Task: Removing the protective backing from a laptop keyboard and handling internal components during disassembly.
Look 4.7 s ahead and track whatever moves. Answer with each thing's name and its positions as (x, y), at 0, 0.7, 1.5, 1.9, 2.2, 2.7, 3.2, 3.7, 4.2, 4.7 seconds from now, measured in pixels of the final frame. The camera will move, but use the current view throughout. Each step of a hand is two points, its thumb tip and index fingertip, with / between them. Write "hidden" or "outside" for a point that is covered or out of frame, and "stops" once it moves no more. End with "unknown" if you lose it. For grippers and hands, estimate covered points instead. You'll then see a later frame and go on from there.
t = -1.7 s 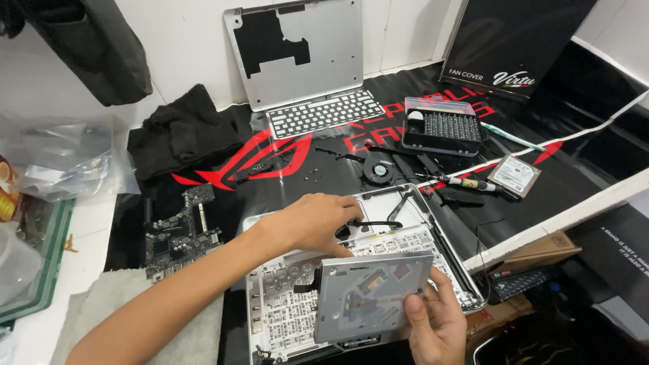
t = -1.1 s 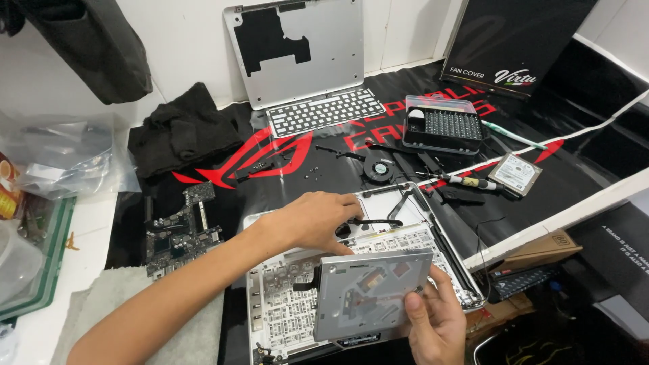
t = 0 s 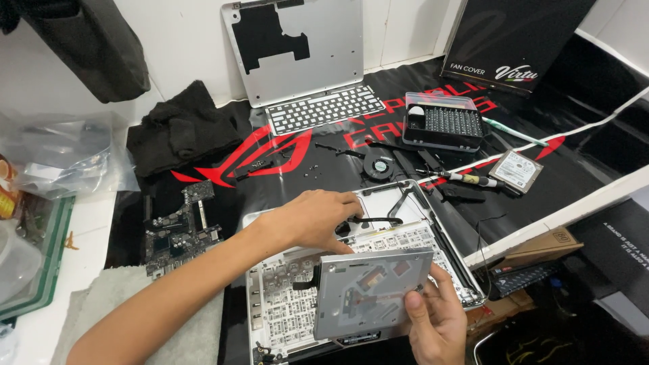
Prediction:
silver optical drive: (371, 293) (372, 293) (370, 292) (370, 291) (373, 291) (373, 291) (372, 291) (374, 291) (368, 301) (350, 341)
left hand: (352, 255)/(358, 217) (352, 255)/(358, 217) (352, 254)/(359, 217) (352, 250)/(352, 220) (354, 253)/(356, 219) (352, 252)/(354, 220) (352, 251)/(357, 220) (353, 250)/(357, 220) (362, 234)/(357, 228) (361, 217)/(356, 220)
right hand: (413, 294)/(417, 259) (413, 293)/(417, 259) (410, 292)/(414, 258) (410, 290)/(414, 257) (412, 292)/(418, 257) (412, 292)/(418, 256) (412, 291)/(419, 255) (413, 292)/(420, 256) (409, 301)/(413, 266) (397, 329)/(393, 299)

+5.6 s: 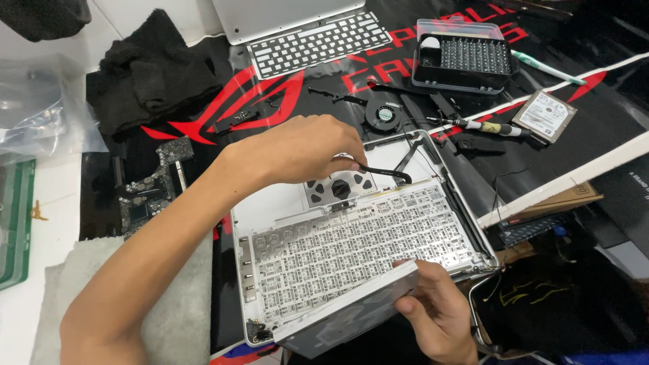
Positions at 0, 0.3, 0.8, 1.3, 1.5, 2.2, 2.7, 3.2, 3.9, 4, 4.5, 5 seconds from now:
silver optical drive: (350, 312) (350, 312) (345, 312) (353, 303) (358, 299) (344, 317) (341, 317) (352, 307) (357, 303) (357, 303) (354, 306) (351, 320)
black ribbon cable: (383, 171) (384, 173) (384, 177) (378, 170) (391, 185) (393, 173) (396, 179) (384, 174) (381, 174) (383, 172) (400, 175) (391, 173)
left hand: (358, 170)/(361, 169) (359, 167)/(363, 168) (360, 167)/(362, 169) (363, 160)/(366, 152) (386, 187)/(390, 182) (386, 172)/(387, 163) (365, 170)/(393, 167) (368, 185)/(385, 167) (350, 183)/(368, 168) (349, 176)/(366, 168) (391, 173)/(400, 162) (385, 167)/(392, 156)

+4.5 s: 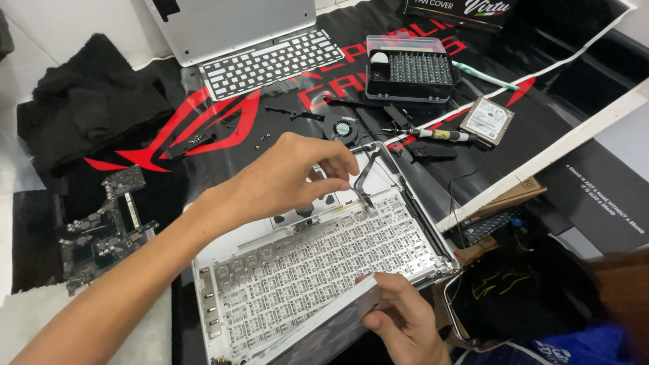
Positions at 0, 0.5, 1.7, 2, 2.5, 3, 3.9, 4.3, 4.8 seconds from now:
silver optical drive: (327, 326) (324, 341) (316, 349) (316, 349) (317, 349) (322, 345) (326, 326) stops
black ribbon cable: (357, 192) (348, 190) (357, 194) (359, 195) (341, 191) (334, 194) (334, 191) (332, 194) (337, 196)
left hand: (348, 190)/(355, 178) (341, 184)/(347, 173) (347, 190)/(359, 190) (357, 192)/(349, 189) (322, 198)/(338, 187) (302, 199)/(323, 196) (319, 209)/(327, 202) (324, 188)/(326, 213) (323, 205)/(322, 211)
right hand: (370, 311)/(369, 277) (378, 319)/(381, 282) (373, 322)/(372, 289) (371, 324)/(370, 292) (371, 323)/(369, 291) (373, 319)/(369, 285) (374, 307)/(372, 270) (375, 303)/(374, 267) (372, 305)/(368, 269)

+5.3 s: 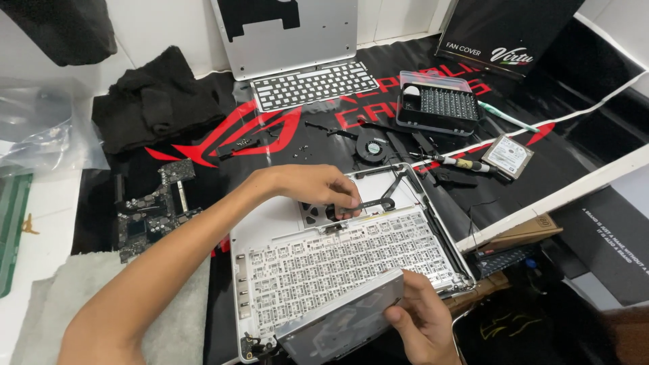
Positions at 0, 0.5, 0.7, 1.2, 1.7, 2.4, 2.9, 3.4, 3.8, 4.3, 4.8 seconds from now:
black ribbon cable: (370, 204) (369, 205) (370, 205) (370, 206) (370, 205) (372, 209) (372, 204) (374, 200) (385, 202) stops
left hand: (357, 205)/(353, 219) (357, 206)/(358, 221) (355, 207)/(352, 220) (353, 208)/(346, 223) (348, 215)/(346, 221) (351, 223)/(347, 223) (361, 215)/(348, 221) (390, 209)/(379, 200) (388, 199)/(376, 202) stops

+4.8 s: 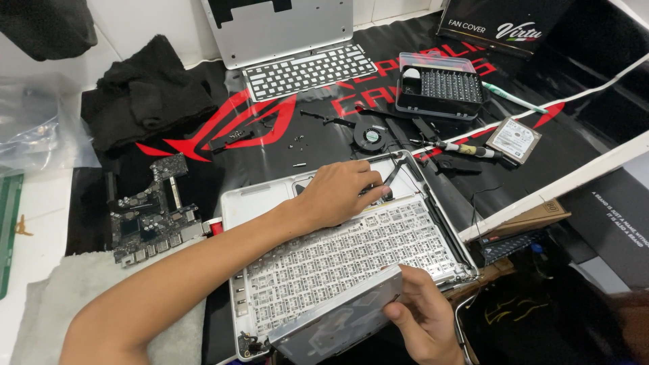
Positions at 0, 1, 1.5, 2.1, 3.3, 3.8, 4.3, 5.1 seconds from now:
silver optical drive: (339, 316) (338, 316) (337, 314) (343, 308) (480, 219) (480, 216) (481, 217) (473, 214)
black ribbon cable: (386, 194) (382, 192) (383, 194) (375, 192) (363, 190) (364, 187) (382, 185) (386, 196)
left hand: (386, 189)/(376, 189) (385, 190)/(380, 188) (383, 190)/(382, 186) (367, 199)/(369, 191) (340, 190)/(337, 195) (347, 183)/(318, 195) (367, 197)/(402, 188) (384, 213)/(393, 187)
right hand: (390, 305)/(390, 269) (389, 306)/(390, 268) (389, 303)/(388, 266) (394, 299)/(399, 260) (496, 248)/(517, 220) stops

